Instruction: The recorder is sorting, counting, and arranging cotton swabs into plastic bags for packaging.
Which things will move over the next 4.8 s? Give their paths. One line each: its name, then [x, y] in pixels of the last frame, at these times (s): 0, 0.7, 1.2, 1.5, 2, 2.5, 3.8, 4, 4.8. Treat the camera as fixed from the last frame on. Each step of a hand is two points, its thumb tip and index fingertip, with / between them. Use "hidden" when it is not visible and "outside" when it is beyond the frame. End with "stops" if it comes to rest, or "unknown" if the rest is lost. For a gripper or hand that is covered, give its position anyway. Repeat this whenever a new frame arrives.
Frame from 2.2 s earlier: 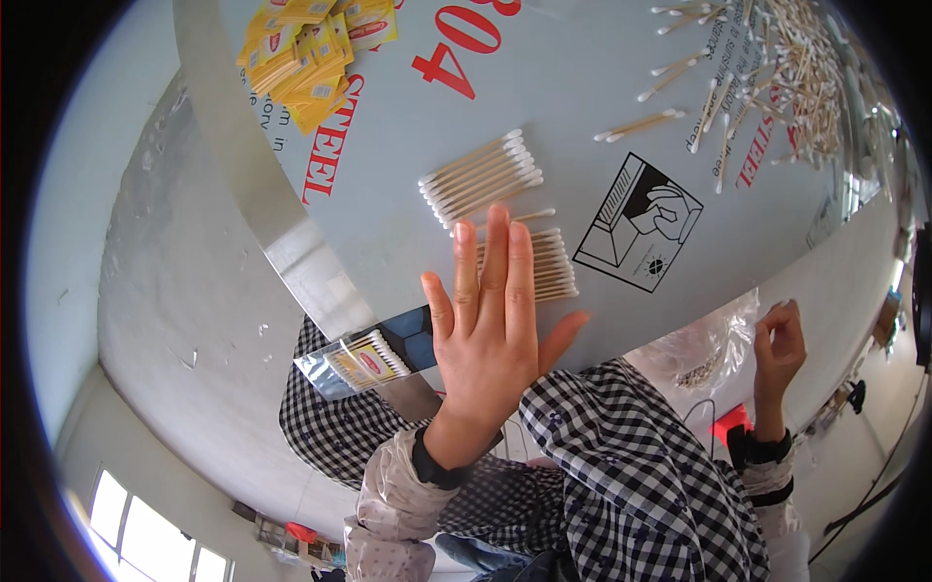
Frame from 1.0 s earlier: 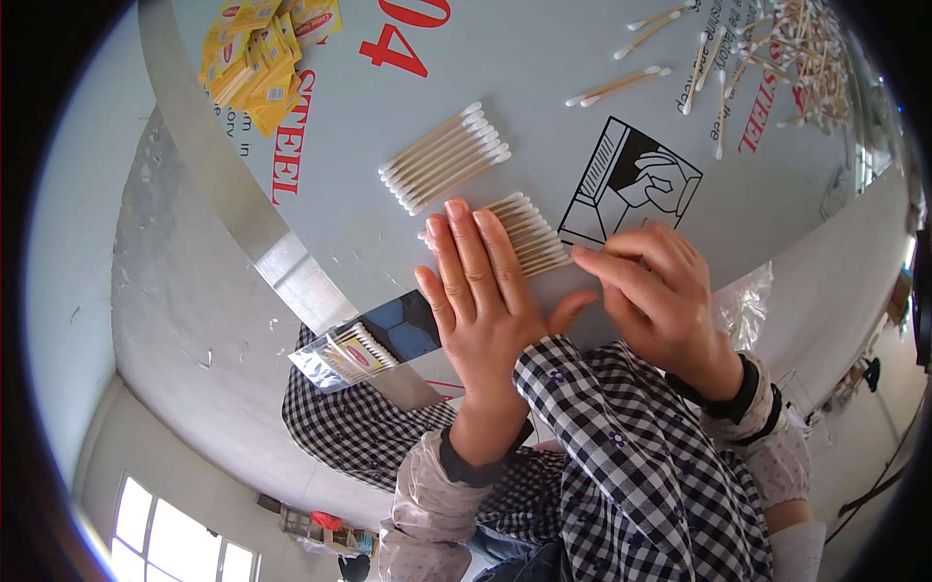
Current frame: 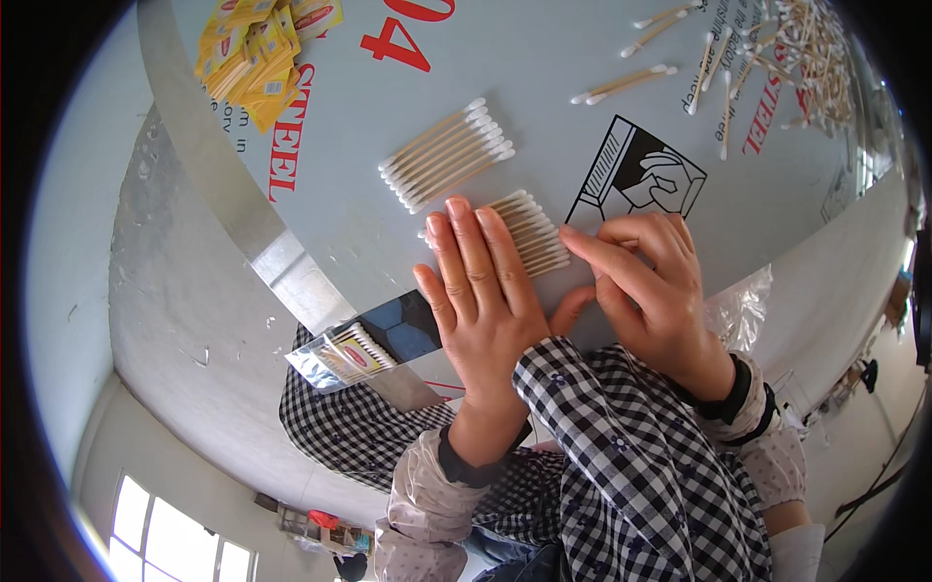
row of cotton swabs: [498, 240] [505, 240] [503, 238] [502, 237] [504, 220] [514, 244] [520, 264] [518, 263] [470, 289]
left hand: [593, 275]/[476, 210] [593, 275]/[479, 209] [593, 270]/[478, 206] [594, 272]/[476, 205] [574, 276]/[472, 207] [573, 303]/[483, 248] [412, 384]/[433, 348] [425, 366]/[461, 358] [373, 386]/[358, 296]
right hand: [603, 273]/[574, 232] [593, 245]/[584, 236] [593, 245]/[585, 239] [599, 233]/[592, 215] [764, 301]/[770, 276] unknown

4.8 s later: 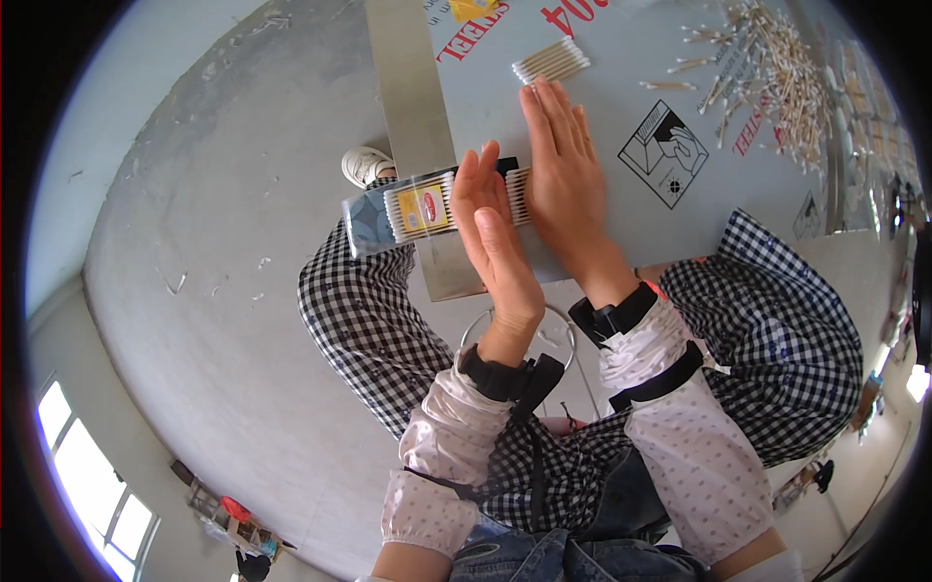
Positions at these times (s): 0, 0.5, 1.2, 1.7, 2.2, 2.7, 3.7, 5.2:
single cotton swab: hidden hidden hidden hidden hidden hidden [540, 213] [505, 270]
left hand: [469, 204]/[467, 152] [541, 290]/[533, 260] [518, 267]/[519, 226] [507, 233]/[498, 225] [512, 226]/[500, 212] [505, 225]/[492, 215] [520, 234]/[509, 205] [497, 268]/[490, 262]
right hand: [550, 149]/[532, 87] [549, 143]/[534, 88] [557, 153]/[536, 98] [547, 148]/[536, 98] [538, 143]/[536, 97] [585, 158]/[580, 122] [547, 213]/[546, 208] [689, 107]/[683, 96]

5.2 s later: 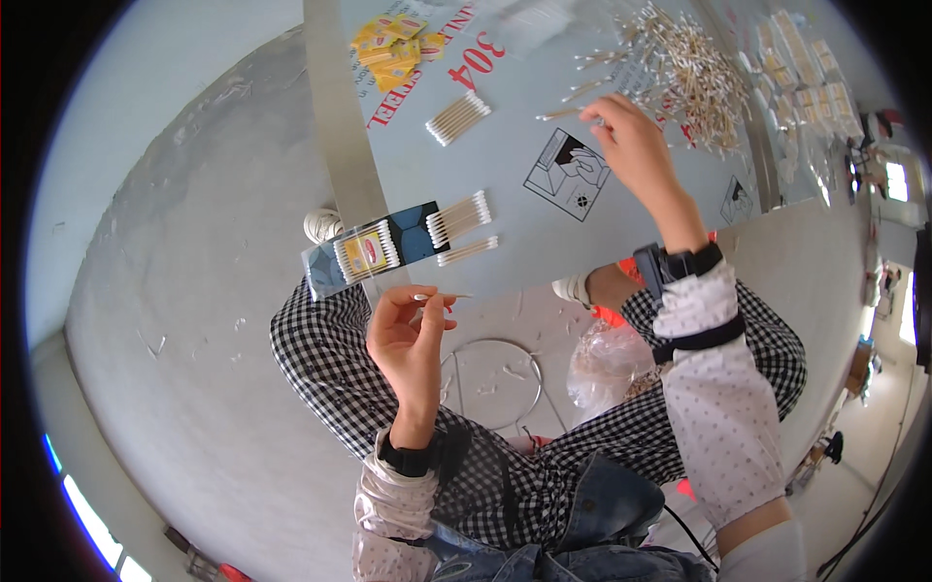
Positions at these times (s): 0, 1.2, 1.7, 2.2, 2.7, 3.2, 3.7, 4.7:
row of cotton swabs: [462, 224] [462, 224] [462, 224] [462, 224] [460, 233] [453, 227] [439, 225] [453, 221]
single cotton swab: [564, 113] [518, 113] [563, 103] stops
left hand: [436, 296]/[431, 292] [430, 215]/[429, 193] [398, 244]/[394, 207] [401, 244]/[397, 201] [403, 240]/[407, 194] [417, 251]/[407, 206] [399, 238]/[397, 182] [349, 209]/[343, 220]
right hand: [599, 127]/[591, 118] [519, 162]/[504, 158] [510, 158]/[497, 149] [513, 169]/[502, 147] [462, 192]/[465, 152] [465, 193]/[447, 152] [445, 184]/[439, 146] [457, 186]/[433, 143]

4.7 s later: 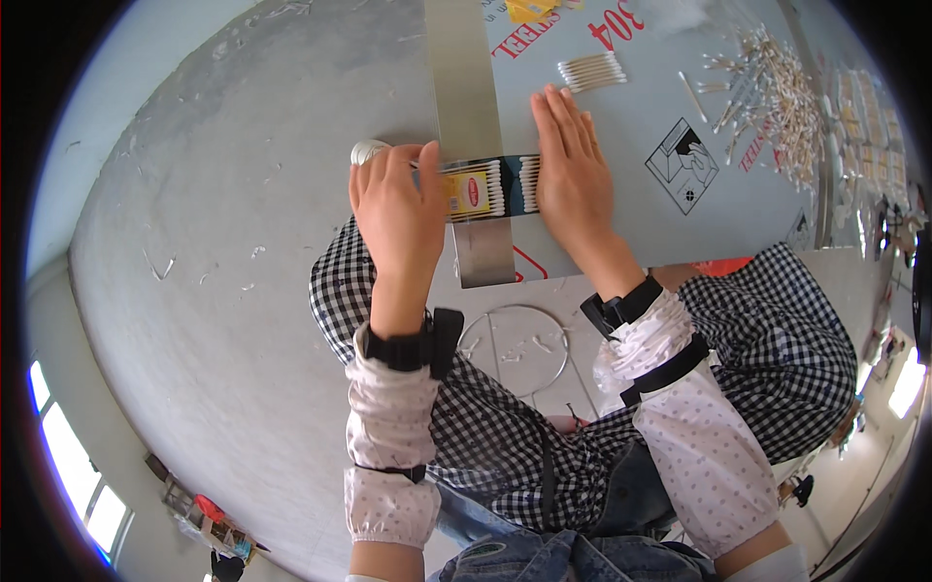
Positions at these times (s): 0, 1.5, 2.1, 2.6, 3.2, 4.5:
row of cotton swabs: [550, 183] [489, 190] hidden hidden hidden hidden
row of cotton swabs: [591, 71] [591, 71] [591, 71] [588, 72] [597, 148] [596, 178]
small bunch of cotton swabs: hidden hidden hidden hidden [704, 88] [603, 138]
left hand: [435, 145]/[420, 157] [461, 137]/[450, 173] [448, 138]/[430, 143] [618, 116]/[566, 49] [615, 225]/[588, 147] [614, 231]/[582, 153]
right hand: [555, 147]/[542, 95] [507, 151]/[488, 103] [560, 128]/[574, 88] [677, 119]/[675, 107] [604, 133]/[595, 125] [626, 151]/[617, 135]

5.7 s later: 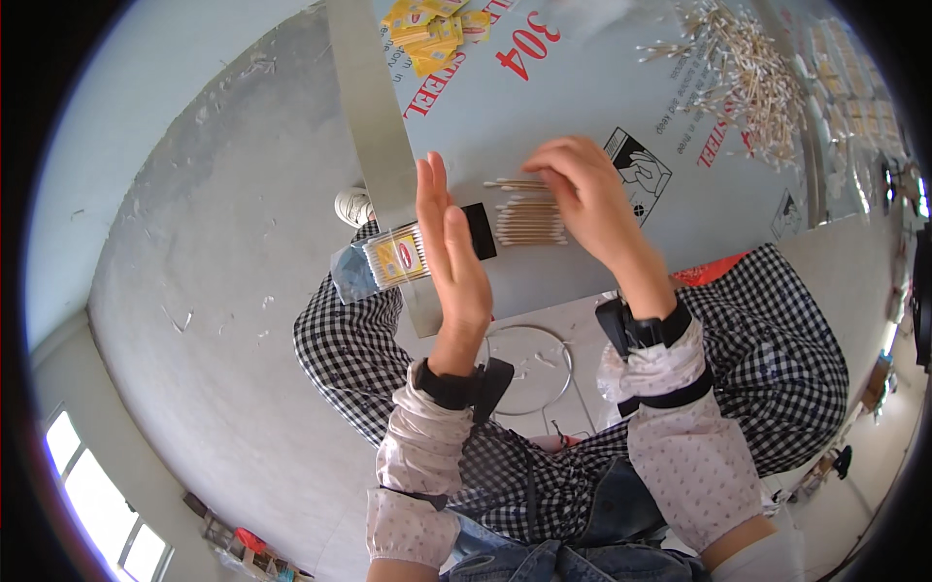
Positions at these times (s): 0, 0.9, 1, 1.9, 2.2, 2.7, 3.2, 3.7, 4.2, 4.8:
single cotton swab: hidden hidden hidden hidden [529, 209] [585, 172] [769, 274] hidden hidden hidden
left hand: [462, 204]/[424, 160] [432, 228]/[437, 163] [414, 251]/[418, 185] [585, 286]/[543, 222] [584, 286]/[545, 229] [582, 287]/[543, 226] [565, 312]/[532, 251] [564, 299]/[527, 238] [558, 249]/[507, 180] unknown
right hand: [542, 175]/[535, 167] [607, 180]/[581, 152] [627, 186]/[601, 156] [561, 199]/[552, 183] [541, 208]/[534, 200] [606, 180]/[597, 172] [773, 267]/[773, 244] [750, 261]/[758, 244] [583, 199]/[577, 189] [568, 197]/[573, 190]

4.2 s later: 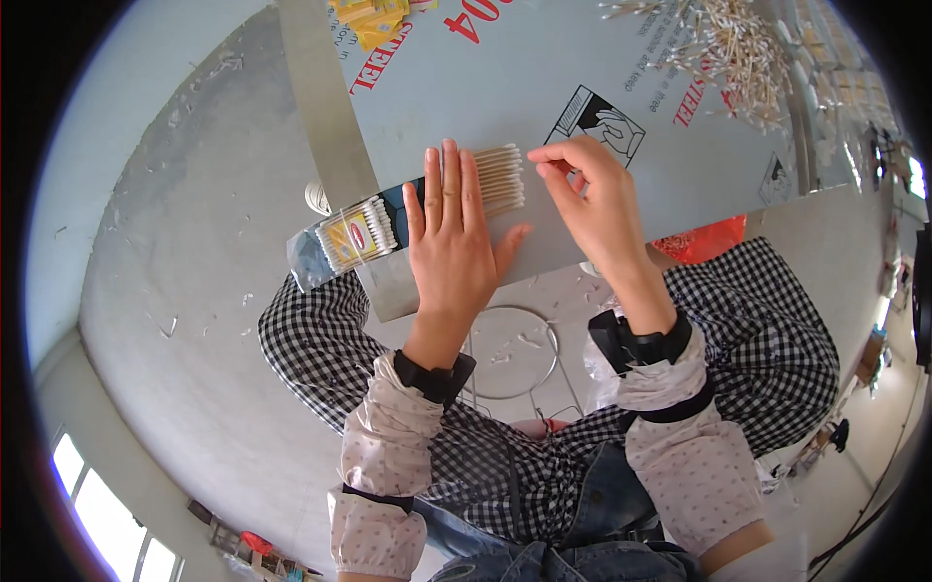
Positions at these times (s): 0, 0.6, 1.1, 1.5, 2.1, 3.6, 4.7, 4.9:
single cotton swab: hidden [506, 167] [742, 242] hidden hidden hidden hidden hidden
right hand: [546, 166]/[538, 156] [532, 167]/[537, 158] [766, 252]/[771, 248] [662, 190]/[664, 173] [559, 160]/[552, 149] [551, 180]/[537, 181] [553, 168]/[533, 160] [553, 163]/[531, 152]

